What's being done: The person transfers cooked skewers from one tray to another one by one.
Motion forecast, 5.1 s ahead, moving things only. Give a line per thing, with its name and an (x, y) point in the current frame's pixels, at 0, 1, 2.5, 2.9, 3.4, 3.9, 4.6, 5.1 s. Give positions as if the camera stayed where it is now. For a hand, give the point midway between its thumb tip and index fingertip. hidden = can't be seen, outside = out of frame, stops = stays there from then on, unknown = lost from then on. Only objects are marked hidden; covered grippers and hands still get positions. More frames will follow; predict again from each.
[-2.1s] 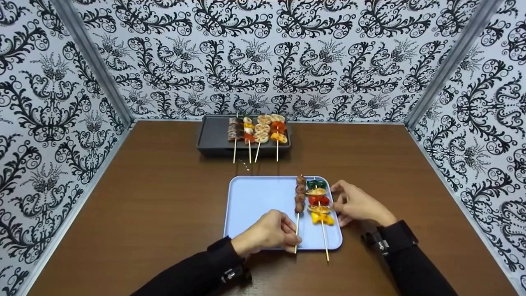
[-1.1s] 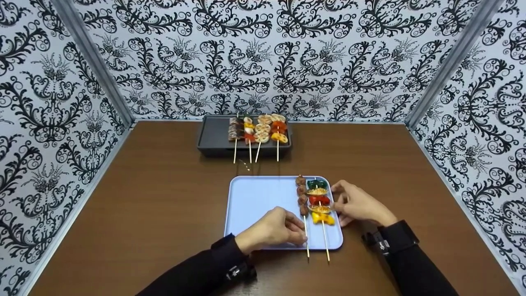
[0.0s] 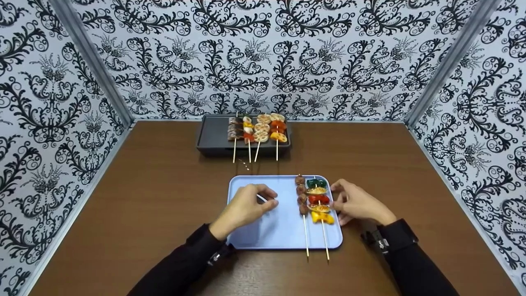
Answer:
left hand: (279, 203) (245, 185) (234, 150) (235, 151) stops

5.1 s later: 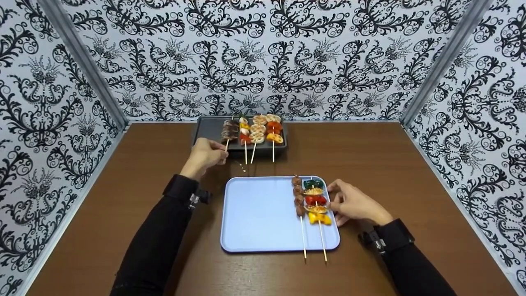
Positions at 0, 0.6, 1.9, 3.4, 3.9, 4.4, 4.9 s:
silver-gray fish skewer: (230, 131) (230, 130) (227, 128) (248, 136) (256, 142) (265, 147) (274, 158)
left hand: (227, 155) (227, 154) (226, 158) (244, 173) (250, 180) (257, 186) (264, 198)

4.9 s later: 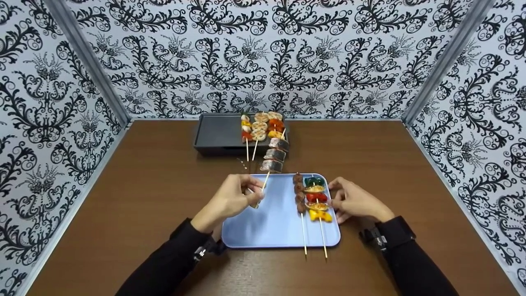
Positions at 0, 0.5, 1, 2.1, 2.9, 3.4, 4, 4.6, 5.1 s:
silver-gray fish skewer: (275, 155) (282, 165) (285, 174) (282, 188) (282, 193) stops
left hand: (265, 195) (270, 204) (272, 212) (270, 226) (277, 231) (286, 235) (289, 234) (284, 229) (278, 215)

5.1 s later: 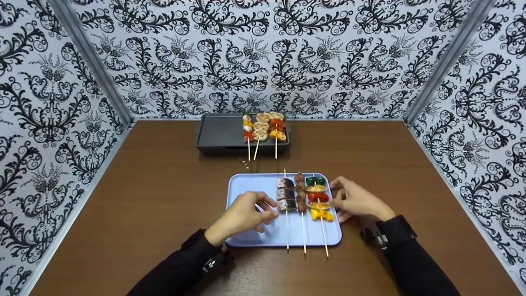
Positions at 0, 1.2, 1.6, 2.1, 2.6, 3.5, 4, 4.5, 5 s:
left hand: (279, 214) (239, 186) (231, 186) (231, 193) stops
right hand: (332, 199) (331, 199) (332, 199) (332, 199) (334, 199) (334, 194) (334, 183) (325, 170) (315, 160)

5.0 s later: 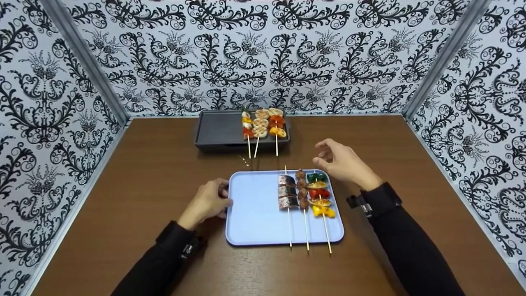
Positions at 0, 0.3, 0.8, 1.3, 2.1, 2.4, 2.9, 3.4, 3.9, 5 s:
right hand: (316, 157) (310, 153) (301, 149) (291, 146) (280, 145) (278, 146) stops

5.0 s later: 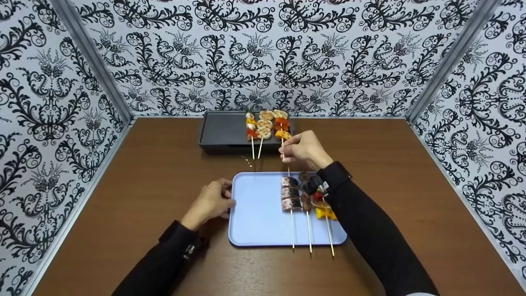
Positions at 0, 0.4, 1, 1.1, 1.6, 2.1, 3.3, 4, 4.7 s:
lotus root, red and yellow vegetable skewer: (282, 125) (282, 126) (281, 129) (282, 131) (281, 137) (282, 144) (279, 164) (271, 176) (256, 187)
right hand: (283, 152) (283, 153) (284, 159) (284, 161) (285, 170) (287, 177) (284, 201) (279, 216) (266, 229)

